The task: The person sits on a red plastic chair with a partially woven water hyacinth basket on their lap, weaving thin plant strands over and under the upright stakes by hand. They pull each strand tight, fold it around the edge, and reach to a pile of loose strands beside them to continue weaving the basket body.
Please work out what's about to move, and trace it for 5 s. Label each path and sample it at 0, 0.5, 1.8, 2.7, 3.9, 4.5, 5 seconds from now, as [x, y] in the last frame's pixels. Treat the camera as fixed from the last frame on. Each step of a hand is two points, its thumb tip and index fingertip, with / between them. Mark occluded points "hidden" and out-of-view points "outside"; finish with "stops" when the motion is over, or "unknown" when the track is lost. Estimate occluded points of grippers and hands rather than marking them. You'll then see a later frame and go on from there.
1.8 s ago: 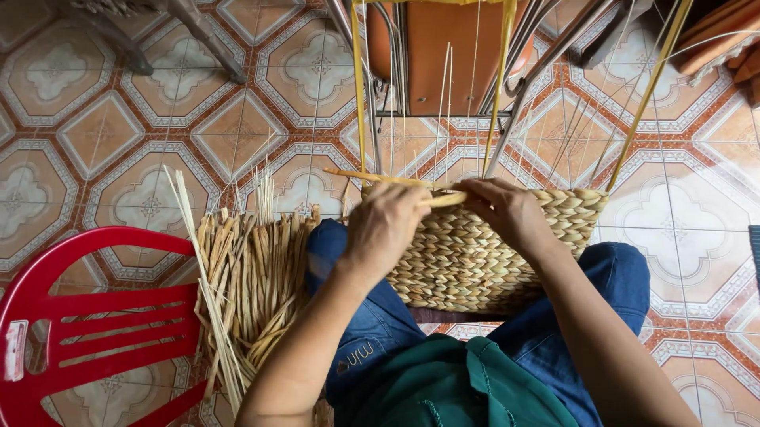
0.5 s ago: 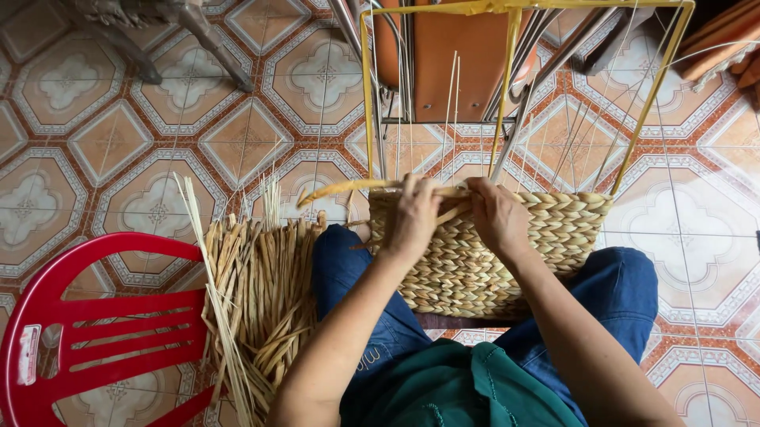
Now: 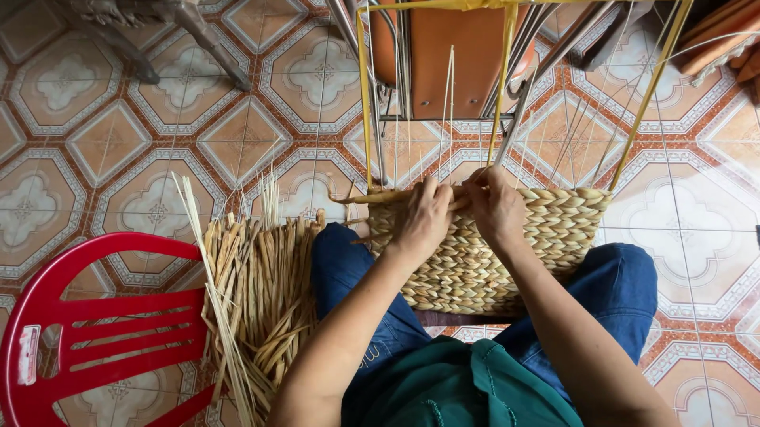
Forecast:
water hyacinth weaving strand: [386, 197] [413, 194] [386, 205] [428, 138] [397, 170] [390, 177] [406, 189]
left hand: [450, 208]/[444, 192] [449, 194]/[438, 185] [440, 209]/[441, 188] [443, 175]/[442, 165] [414, 200]/[391, 173] [424, 210]/[432, 186] [421, 202]/[412, 186]
right hand: [472, 182]/[476, 180] [458, 190]/[460, 180] [474, 171]/[473, 168] [455, 181]/[456, 175] [441, 192]/[442, 181] [448, 177]/[452, 177] [432, 191]/[434, 180]

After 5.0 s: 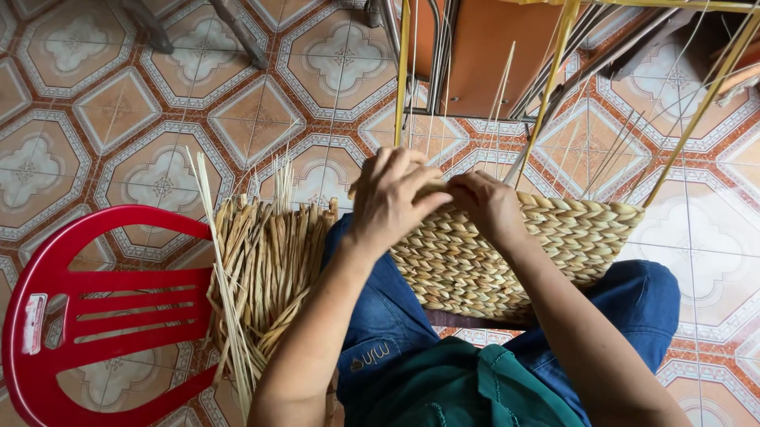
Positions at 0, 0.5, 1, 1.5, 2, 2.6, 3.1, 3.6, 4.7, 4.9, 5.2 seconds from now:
partly woven basket on yellow frame: [511, 249] [510, 250] [510, 250] [512, 248] [507, 249] [506, 249] [506, 247] [517, 254] [527, 249] [527, 250] [520, 249]
water hyacinth weaving strand: [427, 186] [454, 175] [426, 187] [438, 187] [420, 164] [388, 181] [407, 189] [413, 199] [424, 189] [391, 188] [412, 188]
left hand: [442, 200]/[434, 183] [455, 180]/[451, 173] [416, 185]/[409, 183] [421, 194]/[429, 180] [432, 178]/[434, 169] [411, 183]/[399, 182] [397, 188]/[389, 186] [404, 196]/[396, 198] [385, 201]/[369, 181] [449, 218]/[443, 193] [424, 195]/[427, 188]
right hand: [453, 190]/[455, 179] [472, 175]/[473, 175] [454, 184]/[455, 180] [460, 180]/[459, 174] [448, 181]/[452, 176] [441, 187]/[433, 176] [632, 241]/[636, 229] [637, 238]/[632, 229] [648, 230]/[658, 220] [557, 212]/[548, 201] [441, 203]/[441, 180]

